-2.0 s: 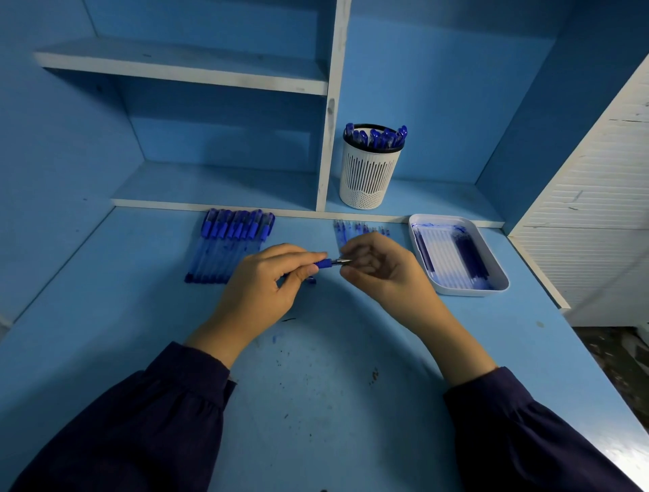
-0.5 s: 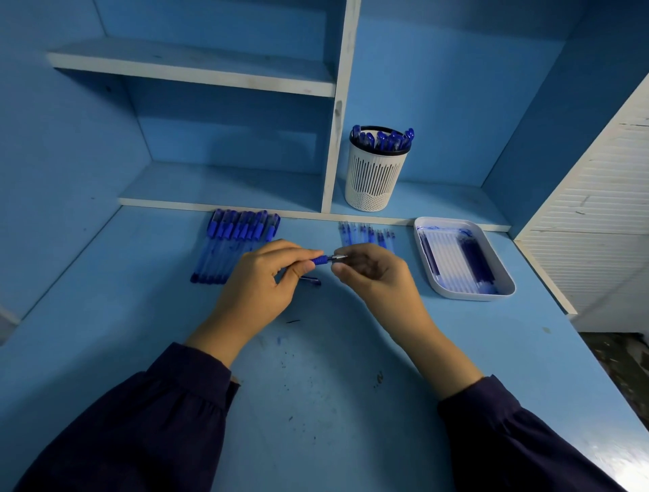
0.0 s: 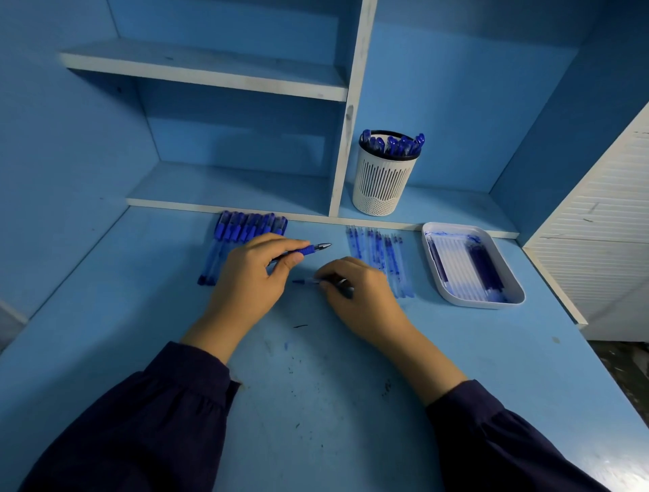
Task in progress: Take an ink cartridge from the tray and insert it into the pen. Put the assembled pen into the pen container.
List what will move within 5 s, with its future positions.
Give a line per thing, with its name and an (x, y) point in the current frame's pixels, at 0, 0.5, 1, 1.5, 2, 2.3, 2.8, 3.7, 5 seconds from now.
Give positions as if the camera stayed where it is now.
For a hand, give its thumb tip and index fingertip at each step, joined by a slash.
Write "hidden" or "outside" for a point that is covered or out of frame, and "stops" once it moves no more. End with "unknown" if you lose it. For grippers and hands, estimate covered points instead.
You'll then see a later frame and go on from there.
blue ballpoint pen: (296, 253) (314, 261) (321, 269) (325, 272) (368, 254) (453, 163) (415, 115) hidden hidden
blue pen cap: (309, 281) (356, 257) (343, 265) (347, 270) (402, 241) (498, 149) (432, 85) hidden hidden
silver pen tip cone: (322, 246) (335, 258) hidden hidden hidden hidden hidden hidden hidden
blue ballpoint pen: (277, 232) (277, 232) (277, 232) (277, 232) (277, 232) (277, 232) (277, 232) (277, 232) (305, 247)
blue pen cap: (281, 226) (281, 226) (281, 226) (281, 226) (281, 226) (281, 226) (281, 226) (281, 226) (294, 221)
left hand: (297, 253)/(305, 239) (310, 262)/(319, 247) (310, 270)/(322, 254) (315, 273)/(326, 259) (340, 264)/(342, 241) (332, 249)/(330, 227) (338, 248)/(329, 227) (275, 239)/(276, 226) (263, 235)/(260, 209)
right hand: (327, 282)/(317, 278) (376, 259)/(360, 252) (352, 266)/(347, 257) (353, 272)/(350, 262) (401, 243)/(404, 226) (497, 151)/(513, 139) (430, 91)/(432, 85) (322, 242)/(321, 225) (312, 255)/(309, 241)

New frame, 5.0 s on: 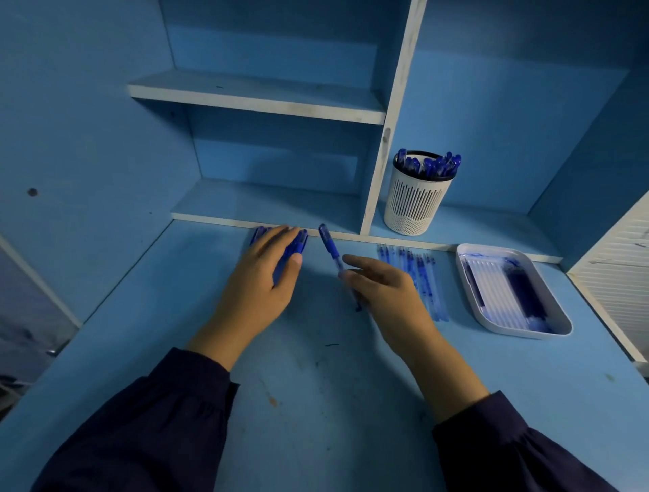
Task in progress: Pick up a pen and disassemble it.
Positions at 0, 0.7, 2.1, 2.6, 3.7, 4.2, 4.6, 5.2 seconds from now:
blue ballpoint pen: (341, 267) (340, 282) (372, 297) (357, 288) (347, 292) stops
blue pen cap: (328, 239) (338, 234) (385, 270) (380, 287) (353, 305) stops
silver pen tip cone: hidden hidden hidden (372, 267) (368, 282) (369, 285) (369, 289) (378, 286)
left hand: (298, 252)/(295, 227) (339, 267)/(334, 233) (366, 294)/(377, 265) (353, 286)/(365, 261) (343, 290)/(352, 272) (342, 291)/(352, 274) stops
right hand: (345, 274)/(342, 259) (382, 269)/(377, 256) (395, 265)/(396, 257) (388, 273)/(388, 266) (371, 278)/(372, 280) (376, 286)/(373, 283) (373, 289)/(376, 281) (383, 291)/(379, 281)

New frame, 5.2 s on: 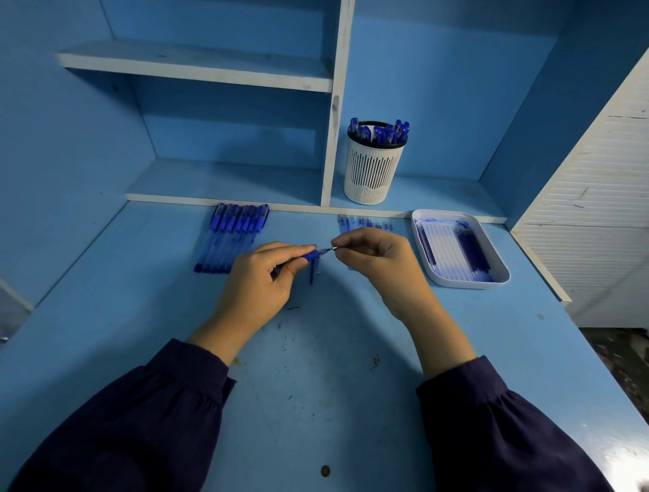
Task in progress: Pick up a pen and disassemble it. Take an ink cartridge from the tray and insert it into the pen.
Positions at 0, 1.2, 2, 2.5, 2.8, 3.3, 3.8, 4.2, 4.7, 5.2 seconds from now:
blue ballpoint pen: (302, 259) (304, 260) (303, 257) (298, 254) (293, 245) (291, 244) (330, 252) (343, 246) stops
silver pen tip cone: (333, 249) (326, 282) stops
nearly empty ink cartridge: (324, 251) (327, 253) (354, 226) (365, 203) (343, 232) (341, 238) (347, 234) (347, 234) (347, 234) hidden
full blue ink cartridge: (427, 244) (427, 244) (427, 244) (427, 244) (427, 244) (427, 244) (427, 244) (427, 244) (433, 242) (435, 225)
left hand: (302, 260)/(311, 243) (302, 262)/(311, 244) (305, 259)/(312, 239) (300, 254)/(306, 238) (292, 245)/(299, 225) (292, 243)/(299, 225) (328, 251)/(337, 236) (344, 243)/(353, 228) (345, 246)/(353, 231) (341, 246)/(348, 228)
right hand: (339, 253)/(334, 244) (328, 257)/(328, 246) (370, 225)/(370, 213) (383, 198)/(387, 183) (347, 217)/(339, 207) (341, 223)/(338, 220) (435, 229)/(425, 225) (439, 249)/(433, 246) (441, 253)/(429, 249) (437, 234)/(429, 217)

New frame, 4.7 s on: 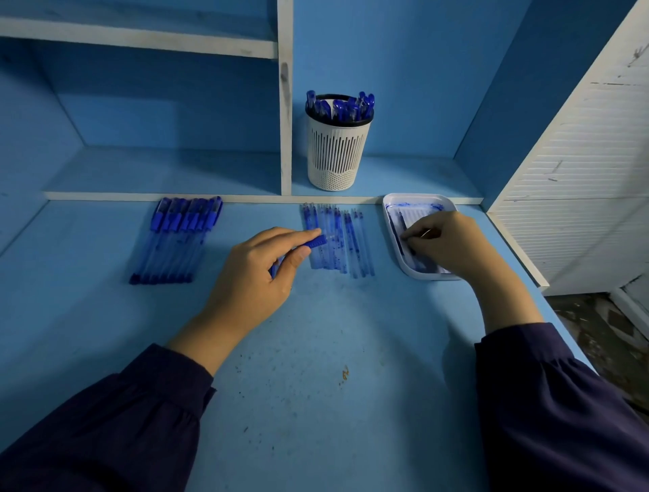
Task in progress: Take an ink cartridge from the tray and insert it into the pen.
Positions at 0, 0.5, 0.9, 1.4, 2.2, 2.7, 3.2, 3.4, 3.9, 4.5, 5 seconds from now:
blue ballpoint pen: (302, 246) (297, 245) (299, 245) (297, 242) (290, 243) (282, 242) (265, 237) (267, 239) (278, 246) (284, 252) (284, 252)
silver pen tip cone: (287, 286) (287, 286) (287, 286) (287, 286) (287, 286) (287, 286) (291, 286) (309, 243) (311, 236) (309, 247) (311, 244)
full blue ink cartridge: (405, 232) (405, 215) (371, 212) (379, 203) (326, 223) (310, 232) (294, 223) (295, 227) hidden hidden hidden
left hand: (305, 244)/(314, 225) (301, 244)/(308, 223) (299, 246)/(307, 224) (297, 244)/(304, 222) (288, 241)/(299, 219) (278, 238)/(291, 221) (261, 235)/(272, 217) (262, 237)/(275, 219) (274, 244)/(285, 228) (280, 249)/(293, 234) (280, 249)/(292, 233)
right hand: (415, 242)/(402, 238) (409, 222)/(400, 204) (368, 209)/(381, 205) (364, 206)/(377, 204) (341, 224)/(338, 213) (326, 233)/(321, 218) (296, 285)/(288, 281) (317, 244)/(312, 241) (321, 239)/(316, 231) (313, 249)/(312, 247) (317, 246)/(311, 243)

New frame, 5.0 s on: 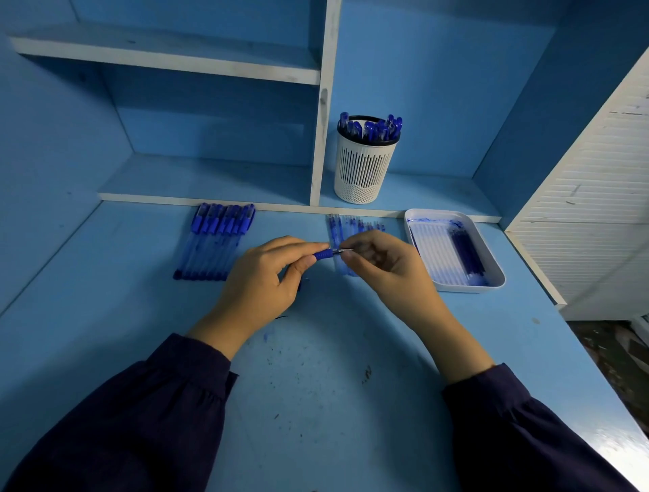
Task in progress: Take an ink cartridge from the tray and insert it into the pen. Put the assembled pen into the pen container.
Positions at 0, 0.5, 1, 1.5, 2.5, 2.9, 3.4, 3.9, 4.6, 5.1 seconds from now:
blue ballpoint pen: (314, 257) (315, 257) (315, 256) (317, 260) (269, 236) (285, 242) (302, 251) (305, 248) (434, 110) (391, 120)
blue pen cap: hidden hidden hidden hidden (307, 262) (344, 237) (337, 236) (329, 235) (472, 98) (395, 103)
silver pen tip cone: (341, 251) (342, 252) (343, 252) (344, 255) (294, 224) (309, 230) (326, 241) hidden hidden hidden
left hand: (312, 253)/(323, 240) (312, 253)/(323, 241) (311, 254)/(323, 240) (313, 258)/(323, 244) (269, 235)/(276, 219) (283, 241)/(292, 227) (299, 249)/(308, 234) (299, 247)/(307, 232) (314, 238)/(312, 224) (315, 236)/(313, 222)
right hand: (345, 253)/(341, 250) (344, 255)/(342, 249) (344, 257)/(342, 249) (345, 260)/(344, 256) (307, 269)/(301, 257) (346, 235)/(341, 219) (340, 236)/(348, 227) (331, 241)/(340, 233) (474, 107)/(492, 91) (394, 104)/(391, 100)

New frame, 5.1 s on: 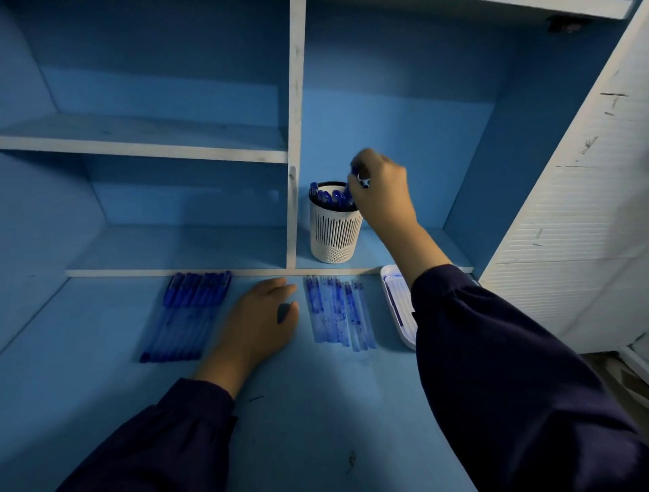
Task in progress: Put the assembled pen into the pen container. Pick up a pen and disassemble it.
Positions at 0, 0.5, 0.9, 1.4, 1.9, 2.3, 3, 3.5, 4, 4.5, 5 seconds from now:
blue pen cap: (360, 172) (366, 186) stops
blue ballpoint pen: (214, 313) (214, 313) (214, 313) (214, 313) (235, 315) (244, 310) (231, 342) (267, 358) (271, 361) (268, 361) (237, 352)
blue pen cap: (223, 287) (223, 287) (223, 287) (223, 287) (234, 291) (239, 277) (242, 280) (295, 323) (298, 326) (298, 318) (293, 332)
left hand: (291, 303)/(290, 285) (284, 315)/(289, 295) (214, 311)/(217, 294) (182, 316)/(185, 286) (182, 315)/(185, 286) (184, 302)/(191, 275) (238, 310)/(234, 283) (275, 344)/(286, 324) (278, 348)/(287, 322) (274, 346)/(286, 314) (258, 335)/(262, 312)
right hand: (359, 174)/(356, 170) (358, 228)/(351, 215) (262, 306)/(262, 288) (220, 317)/(215, 306) (249, 321)/(242, 307) (262, 304)/(255, 291) (271, 328)/(265, 313) (302, 312)/(300, 305) (306, 321)/(299, 319) (310, 309)/(301, 303) (308, 328)/(302, 317)

